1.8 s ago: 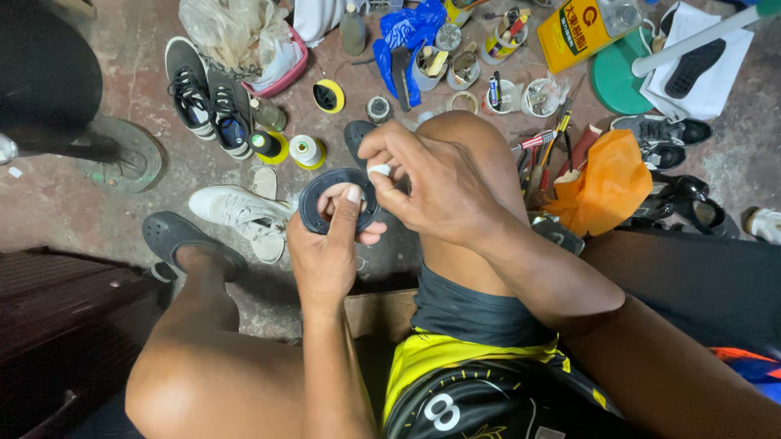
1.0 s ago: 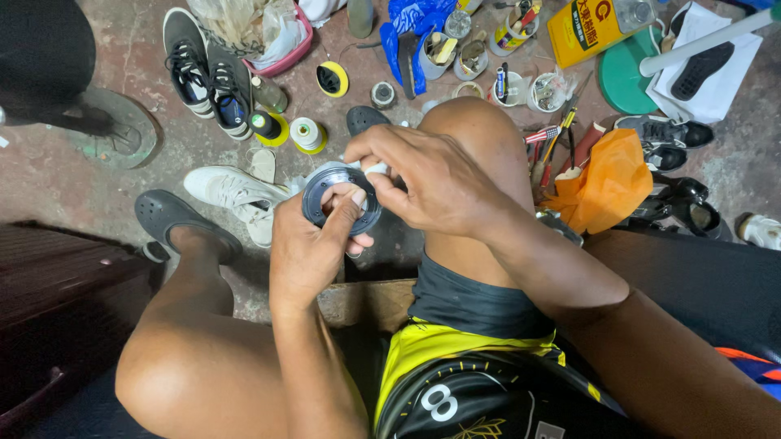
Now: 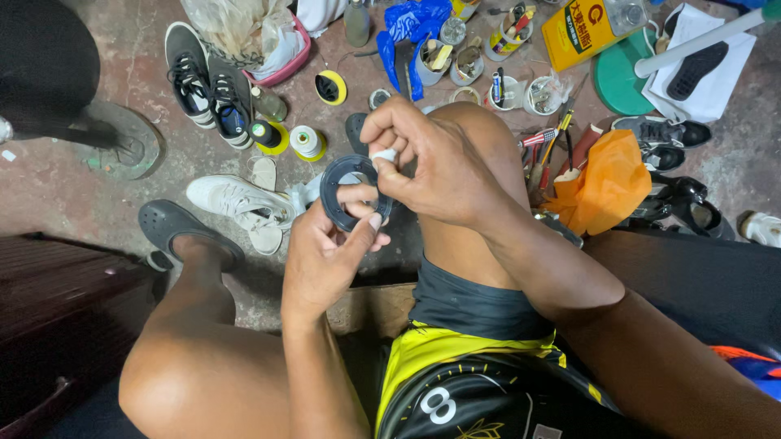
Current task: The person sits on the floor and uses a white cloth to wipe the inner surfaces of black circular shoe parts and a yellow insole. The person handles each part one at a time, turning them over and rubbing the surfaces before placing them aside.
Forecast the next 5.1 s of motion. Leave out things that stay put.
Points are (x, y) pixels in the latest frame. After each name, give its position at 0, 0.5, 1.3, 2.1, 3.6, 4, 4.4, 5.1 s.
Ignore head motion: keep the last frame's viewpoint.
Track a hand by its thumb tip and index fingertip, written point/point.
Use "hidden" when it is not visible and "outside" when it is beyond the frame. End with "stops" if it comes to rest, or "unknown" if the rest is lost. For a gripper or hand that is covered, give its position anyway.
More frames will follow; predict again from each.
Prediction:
black plastic ring: (356, 193) (346, 193) (343, 203) (334, 189) (308, 183) (315, 184) (314, 185) (352, 209)
small white cloth wad: (384, 156) (379, 160) (381, 164) (379, 159) (345, 180) (348, 172) (351, 173) (352, 180)
left hand: (375, 220)/(375, 196) (368, 200)/(358, 176) (360, 204)/(358, 185) (357, 196)/(351, 177) (328, 187)/(320, 161) (334, 187)/(327, 165) (336, 188)/(328, 167) (369, 224)/(373, 205)
right hand: (377, 164)/(373, 138) (373, 166)/(369, 137) (375, 171)/(364, 134) (373, 168)/(367, 137) (353, 181)/(351, 168) (352, 173)/(354, 154) (354, 173)/(352, 148) (355, 178)/(351, 163)

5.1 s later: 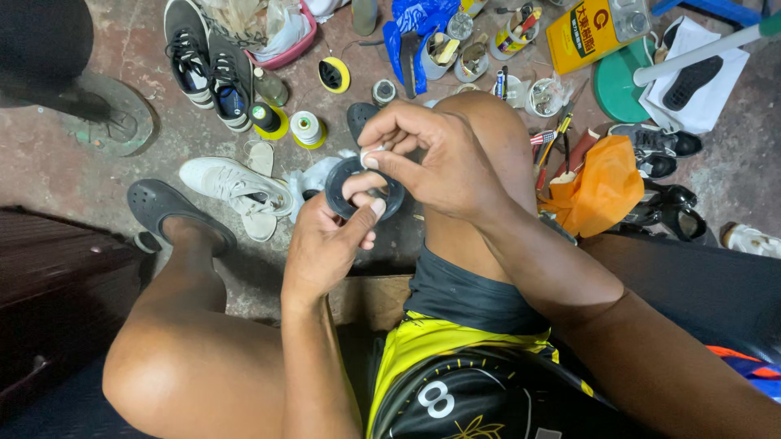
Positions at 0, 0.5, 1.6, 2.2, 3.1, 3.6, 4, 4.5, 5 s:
black plastic ring: (364, 190) (369, 214) (372, 195) (487, 68) (413, 96) (390, 88) (394, 88) (384, 88) (384, 88)
small white cloth wad: (369, 159) (361, 184) (366, 167) (512, 43) (424, 86) (401, 80) (403, 79) (410, 70) (404, 78)
yellow foam pad with black backing: (334, 74) (334, 74) (334, 74) (334, 74) (334, 74) (334, 74) (334, 74) (334, 74) (349, 66)
left hand: (380, 207)/(385, 187) (379, 233)/(387, 220) (359, 189)/(364, 168) (375, 146)/(354, 116) (327, 93)/(336, 93) (320, 79)/(322, 82) (332, 66)/(333, 68) (329, 84)/(333, 86) (345, 64)/(337, 58)
right hand: (372, 158)/(369, 142) (366, 181)/(360, 167) (372, 163)/(364, 159) (517, 44)/(520, 34) (424, 85)/(425, 81) (401, 78)/(400, 75) (404, 78)/(404, 75) (412, 71)/(412, 67) (406, 78)/(407, 76)

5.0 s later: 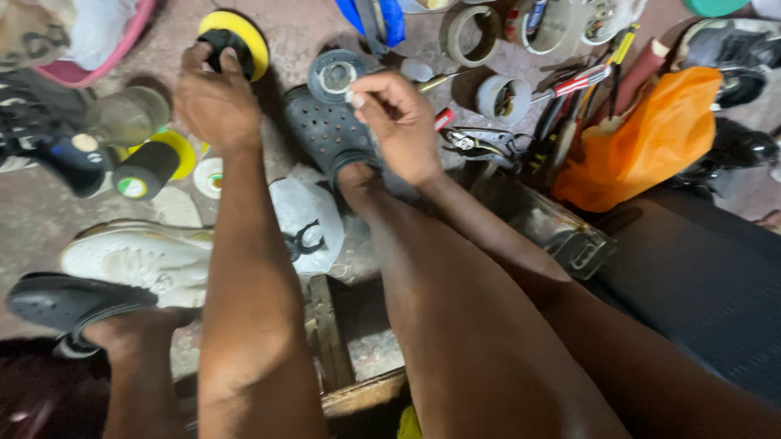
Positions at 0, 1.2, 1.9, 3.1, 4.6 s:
small white cloth wad: (351, 98) outside outside outside outside
yellow foam pad with black backing: (233, 46) outside outside outside outside
left hand: (224, 47)/(202, 40) outside outside outside outside
right hand: (355, 98)/(355, 90) outside outside outside outside

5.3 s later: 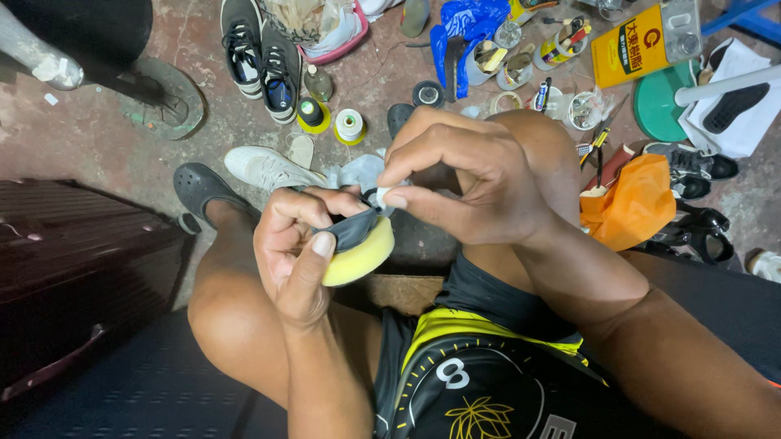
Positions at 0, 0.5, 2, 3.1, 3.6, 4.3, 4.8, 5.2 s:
small white cloth wad: (383, 198) (371, 209) (372, 206) (377, 206) (384, 197) (378, 209) (385, 203) (392, 197)
yellow foam pad with black backing: (355, 248) (350, 246) (382, 231) (383, 233) (382, 230) (377, 234) (388, 228) (379, 230)
left hand: (329, 239)/(324, 227) (311, 239)/(312, 221) (374, 229)/(367, 206) (379, 223)/(365, 212) (372, 227)/(358, 216) (373, 224)/(363, 213) (380, 219)/(366, 208) (367, 220)/(356, 213)
right hand: (390, 198)/(385, 178) (376, 212)/(376, 191) (385, 210)/(375, 194) (395, 206)/(378, 194) (391, 199)/(381, 185) (387, 210)/(369, 193) (391, 205)/(371, 194) (396, 200)/(373, 184)

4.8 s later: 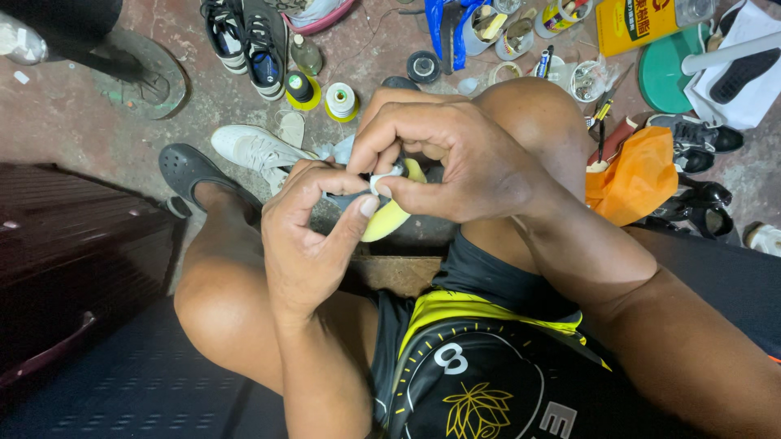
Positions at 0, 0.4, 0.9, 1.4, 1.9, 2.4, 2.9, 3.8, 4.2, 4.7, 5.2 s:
small white cloth wad: (378, 183) (386, 177) (376, 182) (380, 186) (377, 187) (385, 169) (369, 192) (377, 171) (376, 169) (357, 205) (373, 175)
left hand: (374, 201)/(359, 189) (360, 202)/(348, 194) (360, 206)/(350, 196) (351, 211)/(349, 201) (361, 213)/(359, 195) (371, 211)/(362, 201) (366, 208)/(360, 195) (356, 210)/(353, 196) (353, 212)/(349, 204) (352, 222)/(351, 203) (349, 227)/(346, 216)
right hand: (386, 185)/(363, 174) (391, 179)/(365, 163) (386, 188)/(365, 170) (380, 188)/(362, 175) (384, 188)/(358, 177) (389, 178)/(376, 155) (380, 192)/(372, 171) (379, 178)/(367, 165) (382, 171)/(377, 157) (365, 199)/(361, 183) (380, 176)/(377, 162)

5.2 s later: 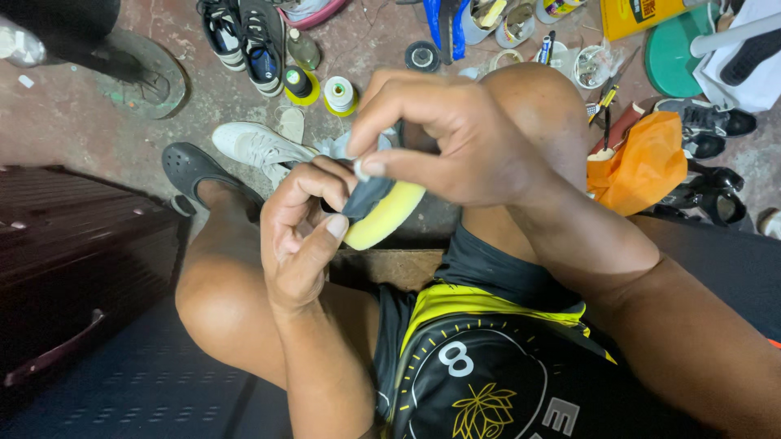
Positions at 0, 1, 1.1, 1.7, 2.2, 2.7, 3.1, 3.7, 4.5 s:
small white cloth wad: (362, 169) (373, 143) (370, 158) (347, 184) (355, 169) (363, 155) (355, 190) (370, 123) (366, 144)
yellow foam pad with black backing: (379, 207) (373, 188) (371, 194) (363, 205) (356, 208) (373, 197) (376, 206) (375, 176) (389, 181)
left hand: (342, 223)/(338, 212) (372, 187)/(333, 172) (375, 187)/(336, 172) (367, 186)/(321, 154) (367, 185)/(309, 131) (372, 195)/(320, 132) (371, 200)/(333, 141) (360, 195)/(320, 141) (372, 183)/(302, 129)
right hand: (370, 170)/(366, 156) (384, 146)/(383, 122) (380, 160)/(378, 137) (354, 183)/(340, 169) (352, 190)/(332, 185) (372, 151)/(365, 134) (371, 178)/(358, 172) (379, 124)/(374, 111) (374, 138)/(376, 127)

